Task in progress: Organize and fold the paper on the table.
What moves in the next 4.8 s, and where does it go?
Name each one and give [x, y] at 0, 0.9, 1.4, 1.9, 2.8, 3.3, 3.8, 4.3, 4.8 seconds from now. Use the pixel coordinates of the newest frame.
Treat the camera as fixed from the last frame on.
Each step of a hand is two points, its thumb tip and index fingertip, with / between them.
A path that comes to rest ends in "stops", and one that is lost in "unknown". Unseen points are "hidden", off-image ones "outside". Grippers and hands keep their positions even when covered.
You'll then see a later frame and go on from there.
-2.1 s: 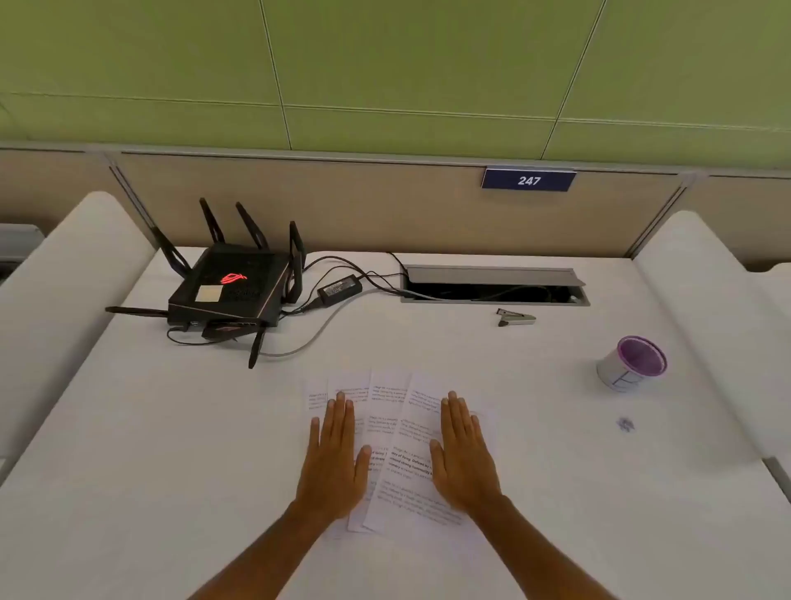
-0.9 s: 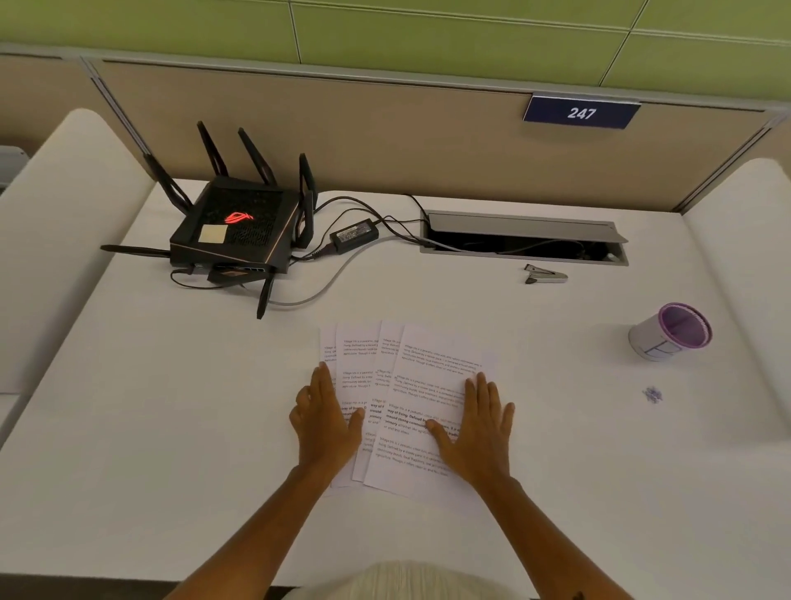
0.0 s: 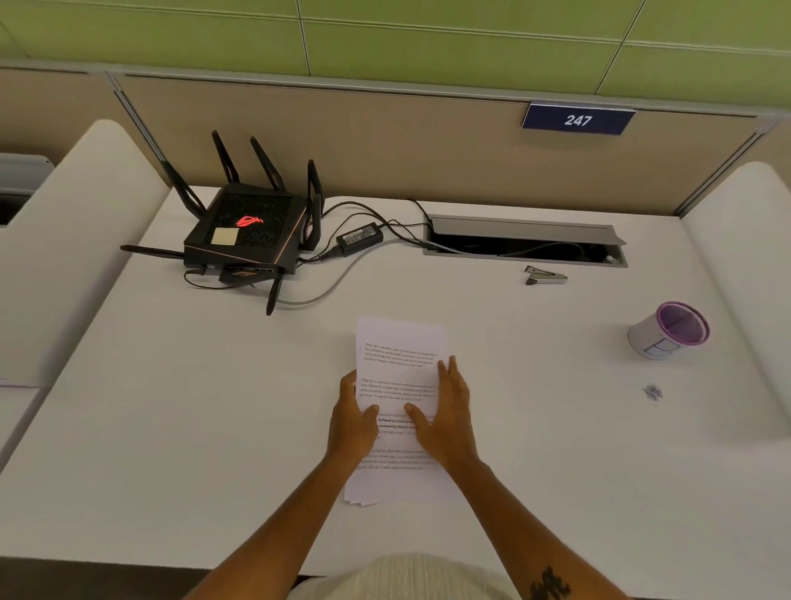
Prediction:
stack of printed paper sheets: [400, 411] [445, 346] [438, 367] [425, 371] [426, 400] [425, 396] [423, 395] [410, 390] [441, 407]
left hand: [374, 404]/[359, 373] [386, 354]/[374, 331] [397, 381]/[371, 350] [381, 381]/[382, 378] [341, 388]/[335, 373] [374, 401]/[361, 394] [367, 400]/[355, 396] [366, 407]/[358, 398] [374, 392]/[370, 373]
right hand: [410, 403]/[447, 363] [484, 358]/[492, 337] [473, 387]/[482, 371] [468, 398]/[472, 391] [493, 401]/[493, 388] [475, 416]/[483, 402] [476, 417]/[484, 404] [473, 399]/[473, 375] [469, 394]/[476, 376]

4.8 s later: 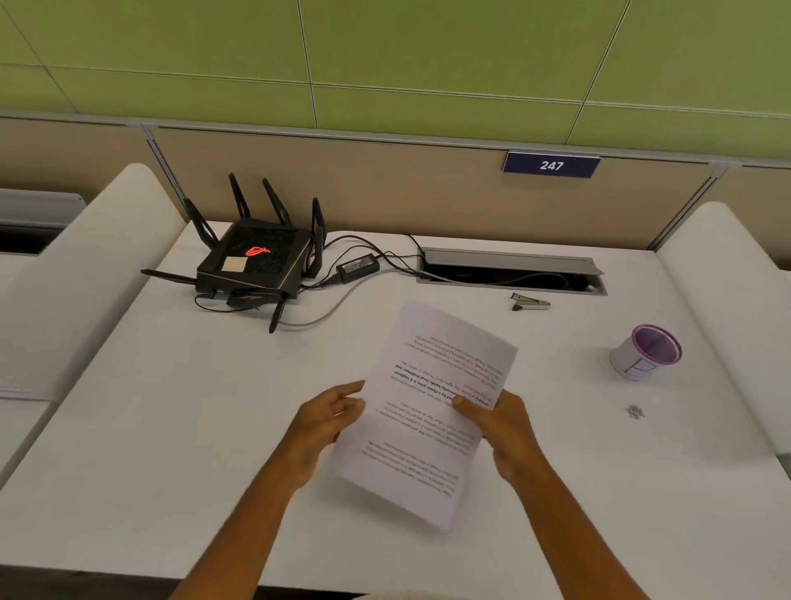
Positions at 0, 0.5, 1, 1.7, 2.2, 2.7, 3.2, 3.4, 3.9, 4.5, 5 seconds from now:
stack of printed paper sheets: [426, 411] [443, 367] [431, 383] [391, 373] [413, 398] [423, 401] [415, 414] [425, 414] [437, 442] [437, 438] [429, 425]
left hand: [364, 394]/[362, 382] [402, 371]/[401, 357] [402, 390]/[395, 381] [374, 393]/[361, 373] [353, 382]/[347, 372] [365, 408]/[366, 398] [357, 411]/[346, 397] [354, 412]/[332, 383] [410, 383]/[410, 370] [410, 375]/[414, 382] [402, 368]/[409, 373]
right hand: [453, 401]/[460, 386] [467, 378]/[471, 374] [453, 399]/[453, 397] [449, 411]/[452, 398] [483, 384]/[480, 378] [482, 415]/[484, 404] [487, 392]/[483, 389] [484, 377]/[478, 376] [458, 380]/[457, 380] [456, 372]/[457, 366] [502, 339]/[507, 326]

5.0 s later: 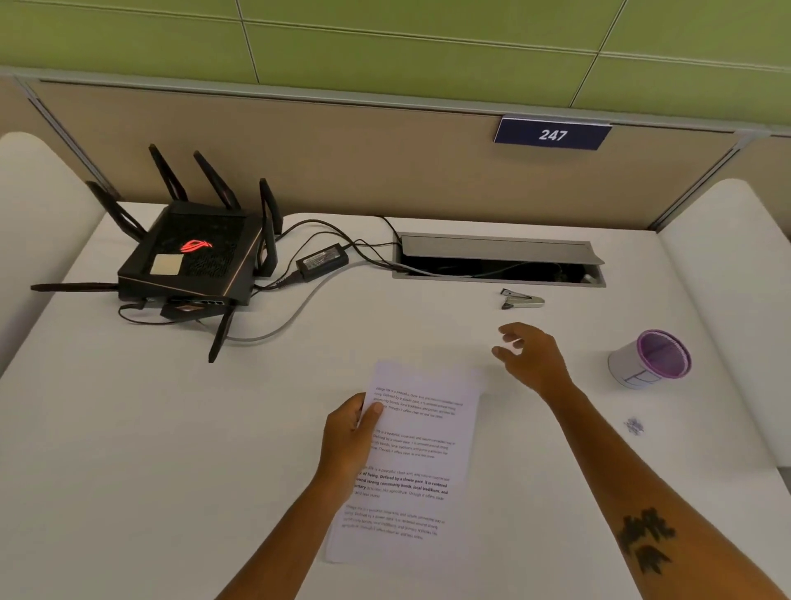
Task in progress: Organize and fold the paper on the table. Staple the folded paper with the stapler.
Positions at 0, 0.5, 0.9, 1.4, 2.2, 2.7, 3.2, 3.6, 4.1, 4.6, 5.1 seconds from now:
stack of printed paper sheets: [408, 470] [414, 454] [411, 457] [399, 482] [389, 541] [388, 537] [385, 543] [395, 545] [385, 541] [369, 542] outside
small metal stapler: [522, 299] [513, 297] [512, 302] [453, 360] [417, 424] [413, 426] [409, 421] [407, 424] [416, 415] [428, 427] [399, 485]
left hand: [375, 400]/[384, 404] [386, 390]/[394, 390] [387, 391]/[395, 392] [384, 412]/[392, 418] [383, 453]/[387, 455] [384, 453]/[384, 458] [416, 439]/[407, 430] [414, 438]/[405, 452] [397, 443]/[397, 420] [370, 432]/[369, 420] [373, 434]/[378, 416]
right hand: [492, 353]/[497, 336] [505, 315]/[514, 284] [502, 309]/[505, 296] [438, 373]/[432, 357] [407, 450]/[399, 415] [402, 450]/[400, 422] [410, 429]/[401, 417] [412, 425]/[405, 425] [408, 441]/[403, 408] [406, 436]/[423, 408] [370, 475]/[377, 442]

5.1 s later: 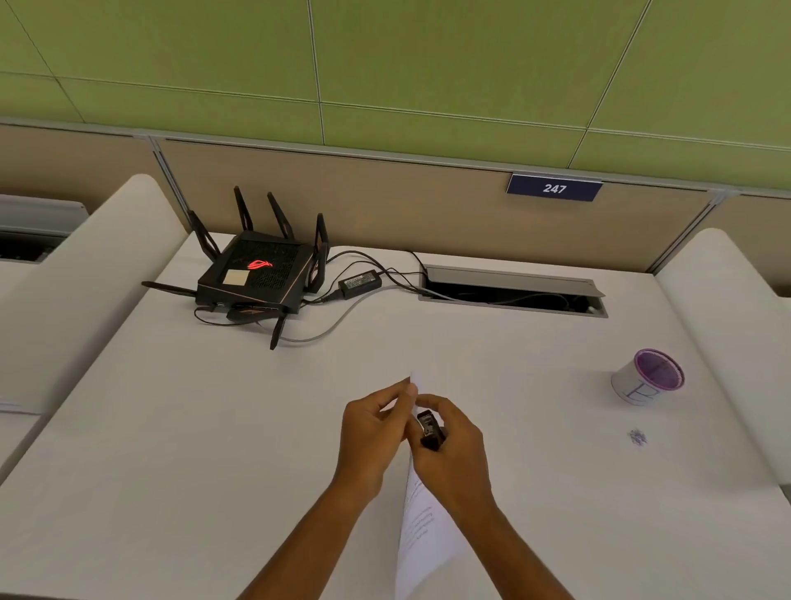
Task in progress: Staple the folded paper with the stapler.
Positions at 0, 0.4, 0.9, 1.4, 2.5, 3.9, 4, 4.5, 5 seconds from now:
stack of printed paper sheets: [420, 520] [426, 442] [426, 437] [438, 473] [416, 448] [393, 356] stops
small metal stapler: [429, 429] [457, 413] [481, 414] [498, 437] [511, 440] [450, 353] [450, 354] [454, 355] [500, 348]
left hand: [411, 386]/[413, 378] [428, 400]/[414, 365] [451, 439]/[407, 367] [417, 441]/[411, 386] [373, 431]/[359, 393] [360, 348]/[355, 328] [361, 349]/[355, 328] [362, 350]/[353, 330] [365, 374]/[356, 347]
right hand: [406, 421]/[412, 398] [431, 400]/[420, 401] [446, 394]/[437, 395] [460, 413]/[438, 399] [478, 434]/[479, 424] [434, 353]/[438, 352] [434, 353]/[438, 353] [438, 355]/[444, 353] [497, 357]/[498, 338]

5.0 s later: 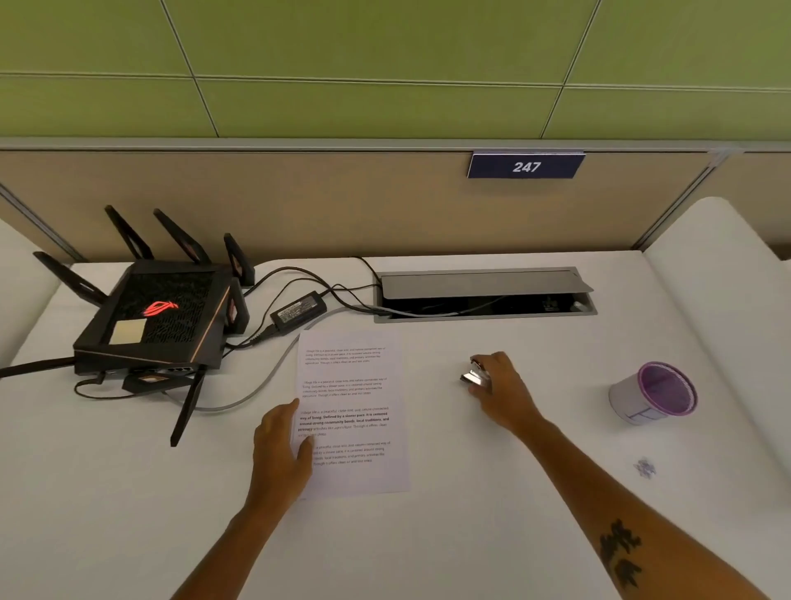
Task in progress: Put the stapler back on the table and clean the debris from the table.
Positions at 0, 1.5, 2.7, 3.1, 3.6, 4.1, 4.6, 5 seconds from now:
small metal stapler: [477, 376] [537, 354] stops
small pile of paper scraps: [645, 468] [645, 468] [645, 468] [645, 468] [645, 468] [640, 467] [642, 466] [675, 461]
left hand: [313, 440]/[298, 405] [440, 479]/[395, 425] [582, 521]/[557, 464] [577, 514]/[557, 461] stops
right hand: [474, 390]/[474, 364] [554, 439]/[568, 397] [657, 503]/[682, 464] [648, 501]/[679, 466] [631, 485]/[667, 461] [659, 490]/[640, 465] [669, 499]/[650, 488] [678, 465]/[682, 458]

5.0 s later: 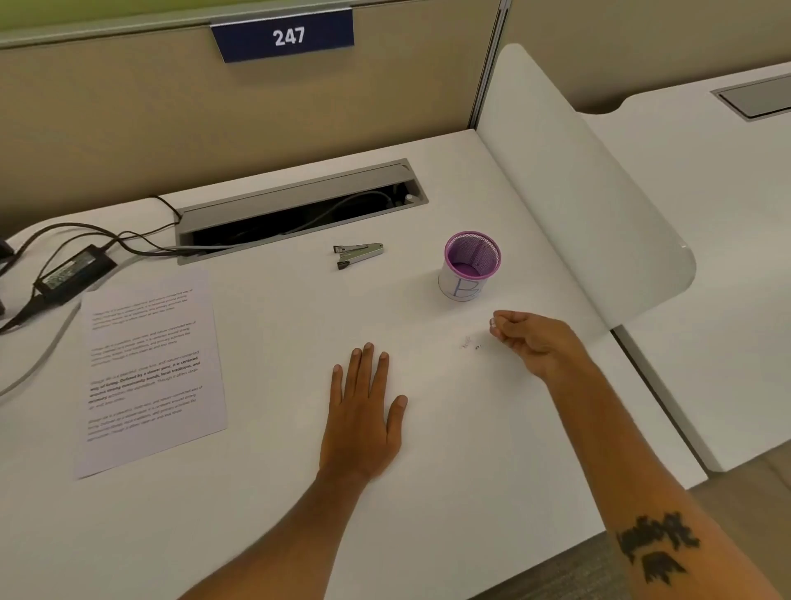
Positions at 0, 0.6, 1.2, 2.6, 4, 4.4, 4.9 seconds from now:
small pile of paper scraps: [493, 324] [477, 251] hidden hidden hidden hidden hidden
right hand: [495, 326]/[496, 319] [490, 250]/[482, 246] [485, 254]/[475, 248] [446, 384]/[454, 341] [470, 354]/[471, 343] [466, 346]/[468, 333] [467, 343]/[464, 337]

